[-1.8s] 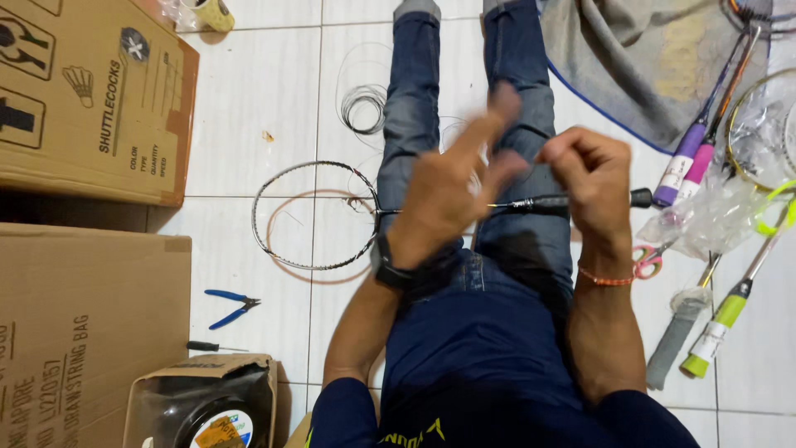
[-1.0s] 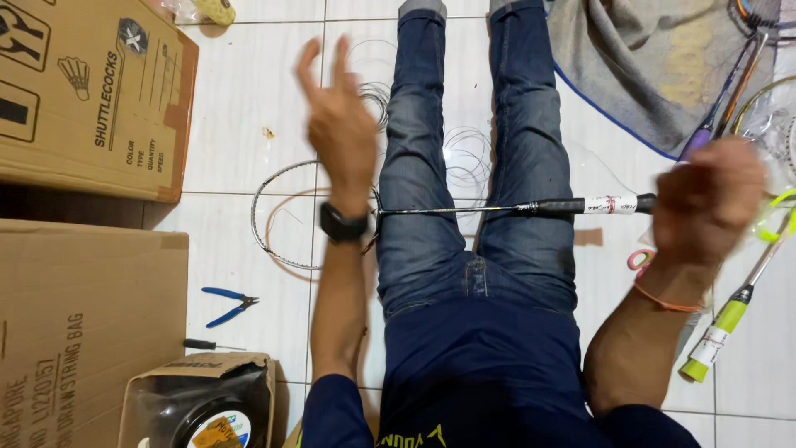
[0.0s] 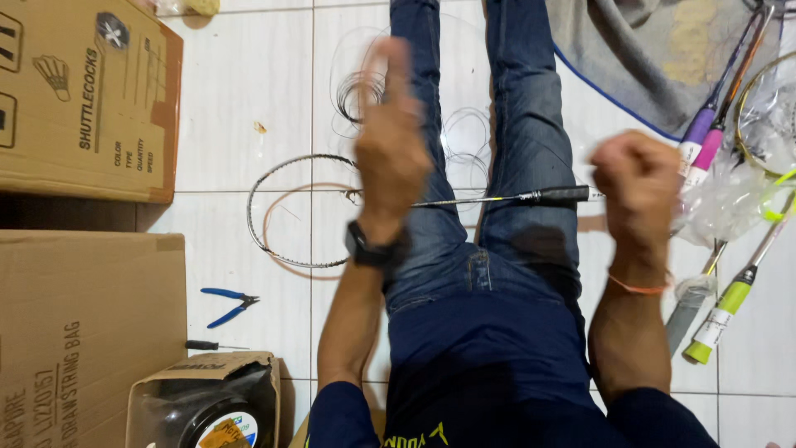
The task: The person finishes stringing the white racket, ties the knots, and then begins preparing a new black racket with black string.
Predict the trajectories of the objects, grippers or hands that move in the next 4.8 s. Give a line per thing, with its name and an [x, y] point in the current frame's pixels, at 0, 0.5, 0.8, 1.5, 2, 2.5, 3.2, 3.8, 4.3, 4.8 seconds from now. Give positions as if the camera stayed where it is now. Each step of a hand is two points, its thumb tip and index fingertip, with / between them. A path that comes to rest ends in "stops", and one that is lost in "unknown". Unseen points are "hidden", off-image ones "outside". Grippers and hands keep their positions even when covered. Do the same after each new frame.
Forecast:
white and black badminton racket: [417, 204] [417, 204] [417, 204] [417, 204] [417, 204] [417, 204] [365, 130] [265, 33] [334, 15] [469, 238]
loose black racket string: [466, 137] [535, 153] [467, 110] [549, 172] [465, 136] [467, 133] [466, 136] [469, 134] [470, 134] [478, 133]
left hand: [403, 104]/[392, 56] [506, 138]/[501, 113] [345, 71]/[347, 65] [547, 170]/[536, 109] [359, 78]/[367, 87] [355, 116]/[320, 78] [413, 156]/[423, 145] [293, 56]/[289, 20] [314, 22]/outside [447, 235]/[478, 229]
right hand: [601, 147]/[594, 163] [570, 150]/[565, 167] [794, 156]/[760, 169] [566, 159]/[559, 176] [571, 184]/[550, 185] [534, 166]/[526, 174] [475, 176]/[464, 178] [573, 94]/[569, 99] [566, 100]/[555, 97] [637, 25]/[645, 7]

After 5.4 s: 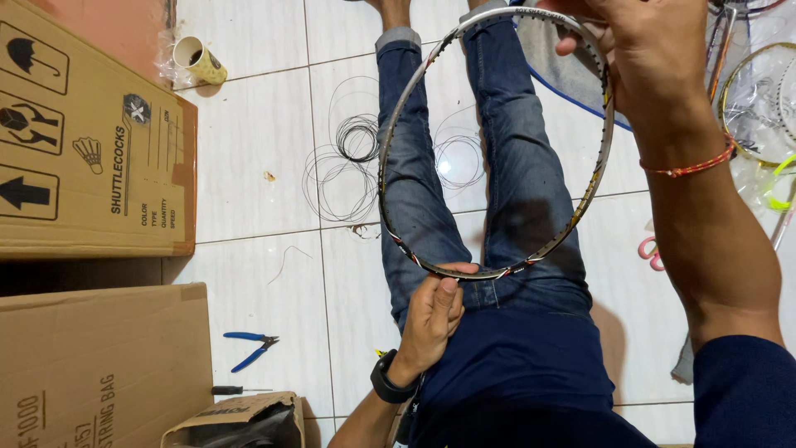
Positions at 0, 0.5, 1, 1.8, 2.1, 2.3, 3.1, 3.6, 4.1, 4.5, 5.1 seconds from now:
white and black badminton racket: [448, 274] [449, 275] [434, 266] [431, 278] [436, 278] [437, 278] [439, 283] [440, 285] [441, 286] [440, 287] [428, 262]
left hand: [450, 280]/[478, 269] [453, 281]/[478, 269] [433, 273]/[458, 258] [430, 83]/[426, 44] [431, 68]/[435, 49] [432, 67]/[437, 51] [467, 63]/[445, 70] [483, 65]/[447, 72] [495, 66]/[448, 78] [495, 67]/[445, 80] [440, 260]/[447, 239]
right hand: outside outside [546, 55]/[536, 5] [531, 78]/[529, 58] [532, 76]/[532, 56] [535, 74]/[532, 56] [529, 68]/[535, 73] [527, 70]/[542, 80] [522, 72]/[547, 87] [519, 72]/[541, 89] [520, 63]/[519, 38]

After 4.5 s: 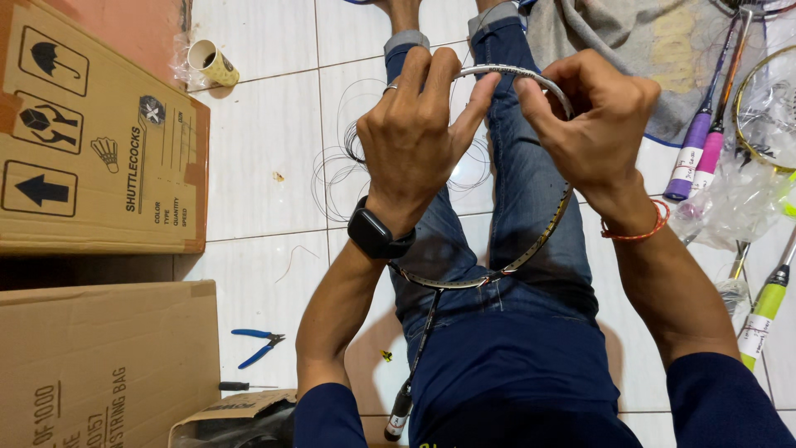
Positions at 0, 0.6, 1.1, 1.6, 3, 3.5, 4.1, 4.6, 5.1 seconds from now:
white and black badminton racket: [439, 286] [430, 262] [456, 202] [470, 222] [469, 224] [448, 205] stops
loose black racket string: [469, 163] [465, 164] [466, 165] [504, 179] [499, 185] [485, 209] [469, 219] stops
left hand: [496, 70]/[446, 82] [442, 260]/[451, 240] [466, 212]/[478, 231] [481, 227]/[492, 250] [480, 232]/[488, 255] [468, 251]/[466, 255] [445, 196]/[471, 226] [438, 191]/[458, 235] [440, 195]/[467, 227]
right hand: [522, 75]/[544, 91] [524, 66]/[522, 41] [507, 176]/[498, 168] [499, 193]/[489, 187] [494, 201]/[488, 196] [493, 214]/[485, 218] [473, 229]/[469, 235] [473, 238]/[469, 245] [473, 241]/[471, 248]

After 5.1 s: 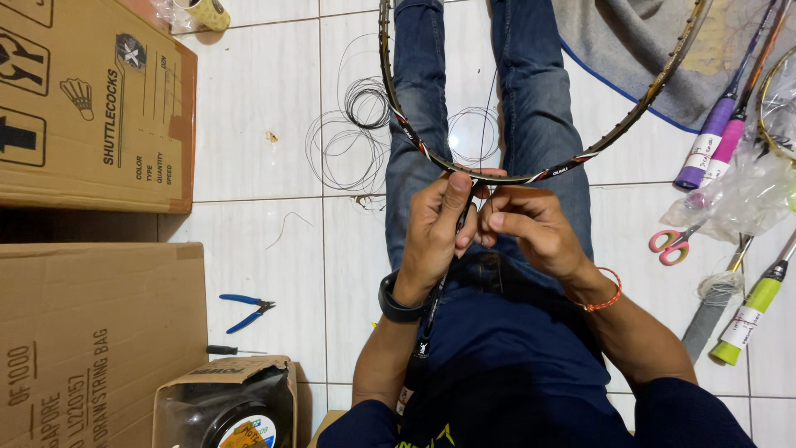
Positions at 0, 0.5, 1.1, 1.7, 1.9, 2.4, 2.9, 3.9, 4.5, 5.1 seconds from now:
white and black badminton racket: [476, 180] [476, 182] [463, 209] [449, 265] [450, 264] [450, 266] [450, 267] [447, 268] [446, 269] [454, 209]
loose black racket string: [486, 199] [485, 197] [506, 172] [584, 120] [584, 119] [582, 119] [585, 89] [557, 76] [553, 77] [492, 122]
left hand: [462, 167]/[488, 205] [466, 180]/[475, 146] [474, 216]/[482, 190] [463, 272]/[479, 261] [466, 273]/[479, 260] [466, 274]/[480, 260] [466, 274]/[480, 261] [461, 276]/[477, 262] [462, 277]/[475, 264] [462, 213]/[480, 196]
right hand: [490, 220]/[486, 227] [497, 194]/[489, 180] [530, 159]/[522, 156] [600, 41]/[604, 49] [594, 44]/[596, 46] [594, 39]/[597, 41] [610, 37]/outside outside outside [588, 40]/[617, 3]

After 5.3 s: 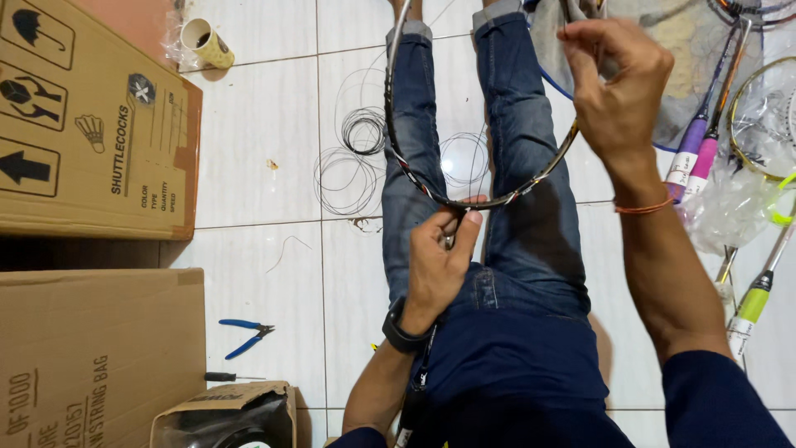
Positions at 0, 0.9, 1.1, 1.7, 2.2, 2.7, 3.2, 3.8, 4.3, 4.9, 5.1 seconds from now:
white and black badminton racket: [460, 207] [458, 220] [458, 221] [450, 216] [438, 211] [404, 198] [369, 199] [344, 204] [335, 206] [425, 197] [428, 193]
loose black racket string: [479, 149] [476, 172] [476, 173] [468, 161] [462, 159] [460, 151] [456, 147] [452, 145] [524, 160] [462, 145] [455, 151]
left hand: [476, 214]/[483, 197] [480, 227]/[482, 212] [481, 227]/[481, 213] [473, 223]/[463, 245] [466, 217]/[467, 223] [438, 202]/[428, 211] [394, 202]/[397, 194] [373, 202]/[377, 216] [355, 203]/[360, 200] [444, 200]/[458, 204] [446, 199]/[456, 194]
right hand: [570, 36]/[559, 33] [497, 182]/[498, 177] [494, 183]/[495, 178] [492, 202]/[472, 197] [548, 232]/[551, 232] [547, 154]/[540, 138] [583, 142]/[577, 135] [561, 140]/[564, 130] [586, 164]/[589, 156] [547, 69]/[525, 86] [500, 188]/[493, 215]

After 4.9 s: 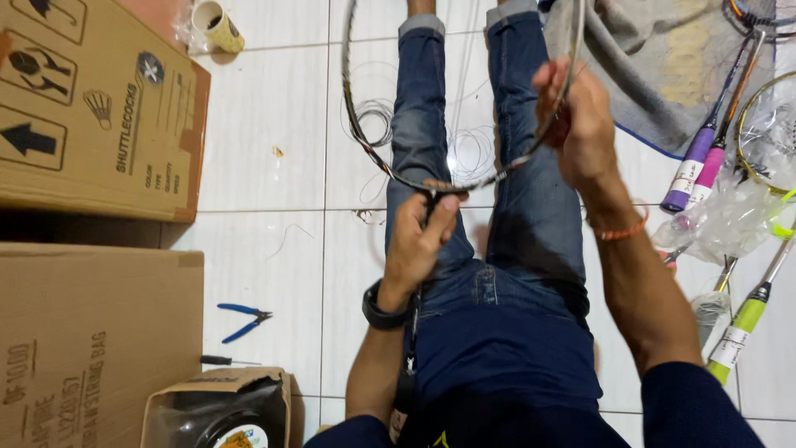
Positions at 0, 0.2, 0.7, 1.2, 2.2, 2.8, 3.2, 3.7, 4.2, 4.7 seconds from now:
white and black badminton racket: [434, 193] [437, 189] [440, 197] [436, 197] [437, 200] [445, 205] [447, 246] [450, 281] stops
loose black racket string: [473, 143] [465, 148] [466, 153] [465, 154] [462, 159] [463, 160] [472, 163] [528, 151] stops
left hand: [453, 196]/[466, 201] [455, 195]/[465, 191] [476, 205]/[446, 236] [473, 204]/[441, 239] [456, 202]/[448, 230] [456, 219]/[469, 199] [458, 254]/[473, 228] [466, 286]/[488, 283] [468, 287]/[490, 285] [482, 292]/[497, 284]
right hand: [562, 70]/[539, 87] [509, 187]/[500, 214] [464, 229]/[481, 258] [463, 225]/[478, 255] [473, 222]/[460, 239] [480, 208]/[472, 192] [515, 173]/[504, 172] [572, 73]/[599, 76] [574, 70]/[587, 60] [613, 22]/outside

